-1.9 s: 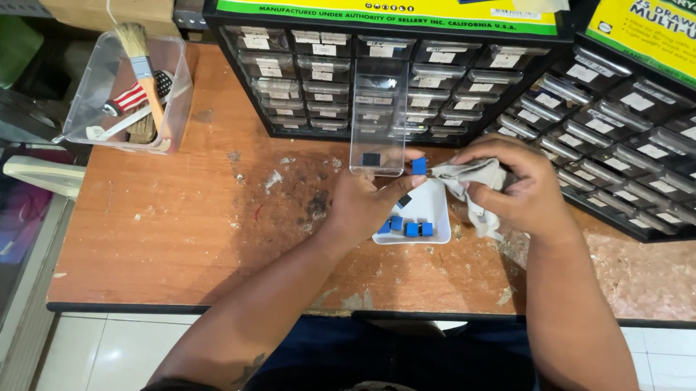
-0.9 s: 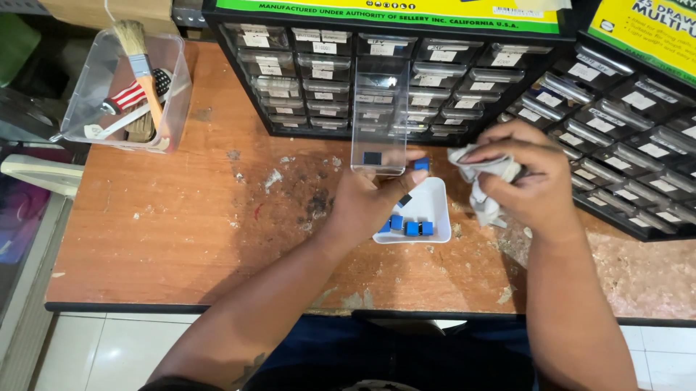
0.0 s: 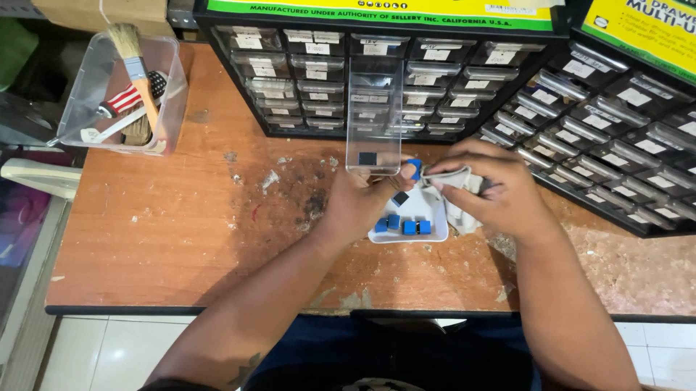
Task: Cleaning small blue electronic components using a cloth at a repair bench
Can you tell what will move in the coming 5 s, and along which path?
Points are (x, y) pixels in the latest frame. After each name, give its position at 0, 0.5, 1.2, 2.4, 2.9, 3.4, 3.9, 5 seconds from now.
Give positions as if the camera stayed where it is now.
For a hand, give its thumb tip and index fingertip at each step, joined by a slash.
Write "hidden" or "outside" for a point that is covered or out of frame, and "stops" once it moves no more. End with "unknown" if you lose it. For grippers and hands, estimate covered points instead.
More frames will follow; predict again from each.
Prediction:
small blue electronic component: (414, 168) (414, 171) (413, 168) (417, 179) (418, 188) (424, 183) (418, 176) (419, 179)
light grey cloth: (459, 193) (450, 189) (457, 183) (455, 187) (440, 187) (448, 191) (448, 181) (440, 192)
left hand: (409, 176)/(410, 169) (404, 174)/(405, 175) (406, 166)/(406, 176) (405, 171)/(410, 184) (416, 178)/(417, 183) (420, 176)/(422, 183) (410, 173)/(412, 185) (412, 175)/(412, 181)
right hand: (435, 187)/(429, 172) (424, 185)/(426, 170) (433, 172)/(441, 168) (437, 183)/(437, 166) (432, 189)/(429, 167) (436, 180)/(437, 170) (452, 170)/(450, 157) (435, 173)/(431, 163)

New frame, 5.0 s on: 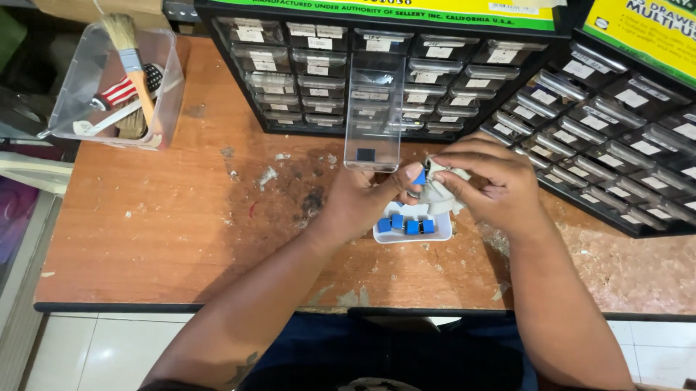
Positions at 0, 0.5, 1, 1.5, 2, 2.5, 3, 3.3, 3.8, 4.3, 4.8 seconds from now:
left hand: (414, 173)/(413, 179) (421, 185)/(422, 179) (422, 177)/(421, 159) (421, 182)/(421, 167) (425, 185)/(428, 171) (416, 175)/(417, 164) (424, 182)/(418, 162) (419, 182)/(414, 165) (420, 185)/(414, 165) (419, 187)/(416, 169) (422, 180)/(417, 160)
right hand: (436, 171)/(433, 161) (446, 173)/(450, 164) (447, 169)/(448, 161) (431, 179)/(437, 169) (436, 183)/(439, 175) (454, 170)/(457, 163) (442, 179)/(447, 169) (435, 184)/(435, 177) (426, 182)/(434, 173) (454, 177)/(460, 166) (435, 179)/(438, 169)

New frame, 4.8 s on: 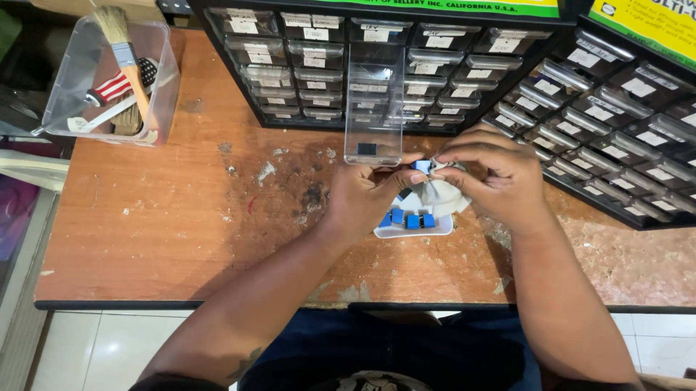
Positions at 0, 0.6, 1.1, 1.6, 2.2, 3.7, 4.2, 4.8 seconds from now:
light grey cloth: (444, 191) (456, 178) (441, 187) (450, 176) (446, 186) (448, 176) (442, 192) (447, 179)
right hand: (434, 172)/(438, 162) (456, 158)/(463, 150) (435, 164)/(438, 157) (451, 152)/(458, 148) (436, 161)/(438, 152) (454, 153)/(458, 141) (429, 168)/(436, 155) (449, 156)/(455, 145)

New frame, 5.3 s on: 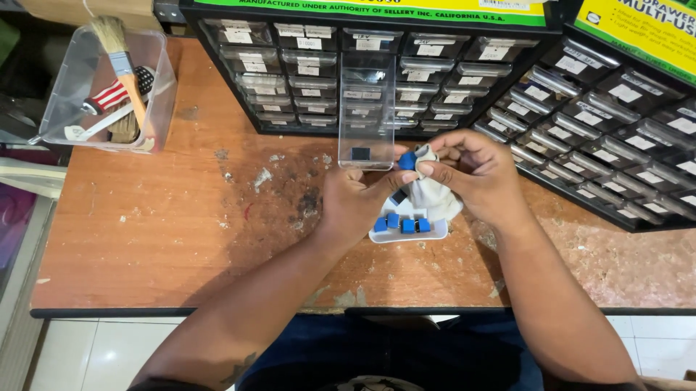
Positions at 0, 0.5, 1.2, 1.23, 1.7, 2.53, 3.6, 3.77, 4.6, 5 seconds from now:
light grey cloth: (433, 188) (439, 189) (500, 138) (503, 138) (487, 167) (436, 193) (433, 199) (432, 204) (439, 205) (441, 183)
left hand: (411, 176)/(399, 155) (417, 182)/(406, 161) (399, 161)/(400, 152) (399, 161)/(400, 151) (419, 176)/(414, 172) (403, 163)/(405, 155) (403, 163)/(404, 160) (405, 163)/(404, 161) (410, 179)/(406, 161) (416, 180)/(409, 164)
right hand: (423, 169)/(431, 149) (428, 168)/(433, 151) (548, 120)/(560, 112) (553, 119)/(564, 112) (509, 123)/(516, 123) (420, 182)/(423, 170) (422, 179)/(424, 173) (419, 183)/(420, 176) (422, 179)/(425, 157) (431, 162)/(437, 146)

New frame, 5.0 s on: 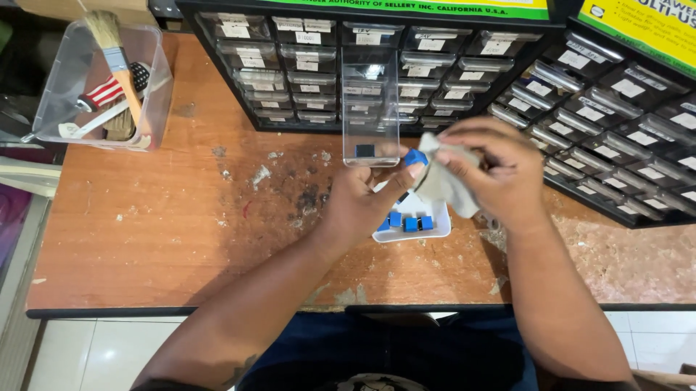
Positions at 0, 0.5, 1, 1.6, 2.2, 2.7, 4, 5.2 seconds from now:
small blue electronic component: (415, 159) (404, 150) (416, 161) (408, 154) (413, 154) (422, 169) (415, 160) (414, 166)
light grey cloth: (445, 179) (436, 189) (441, 181) (430, 174) (456, 178) (451, 182) (447, 194) (457, 179)
right hand: (435, 158)/(440, 142) (423, 170)/(423, 139) (433, 168)/(436, 157) (427, 176)/(422, 154) (431, 171)/(438, 152) (432, 168)/(436, 158) (417, 196)/(420, 187) (429, 181)/(433, 169)

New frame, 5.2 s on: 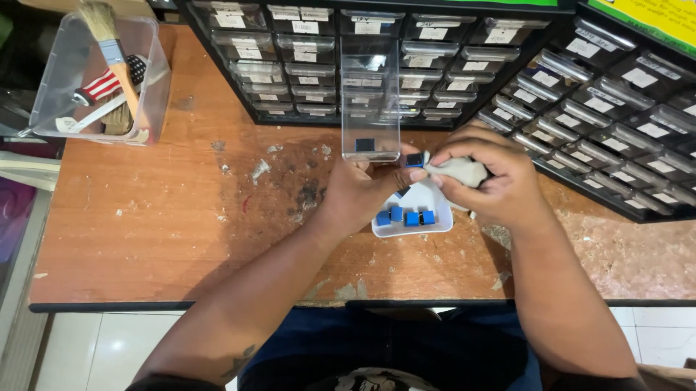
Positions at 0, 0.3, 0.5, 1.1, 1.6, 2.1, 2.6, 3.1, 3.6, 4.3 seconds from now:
light grey cloth: (459, 174) (456, 175) (454, 177) (448, 172) (463, 160) (469, 174) (458, 177) (470, 177) (459, 174) (458, 171)
right hand: (429, 176)/(434, 164) (430, 179)/(431, 169) (428, 181)/(431, 171) (432, 168)/(432, 157) (436, 148)/(444, 139) (438, 172)/(447, 159) (424, 179)/(428, 168) (438, 177)/(442, 167) (428, 179)/(431, 169) (426, 169)/(432, 160)

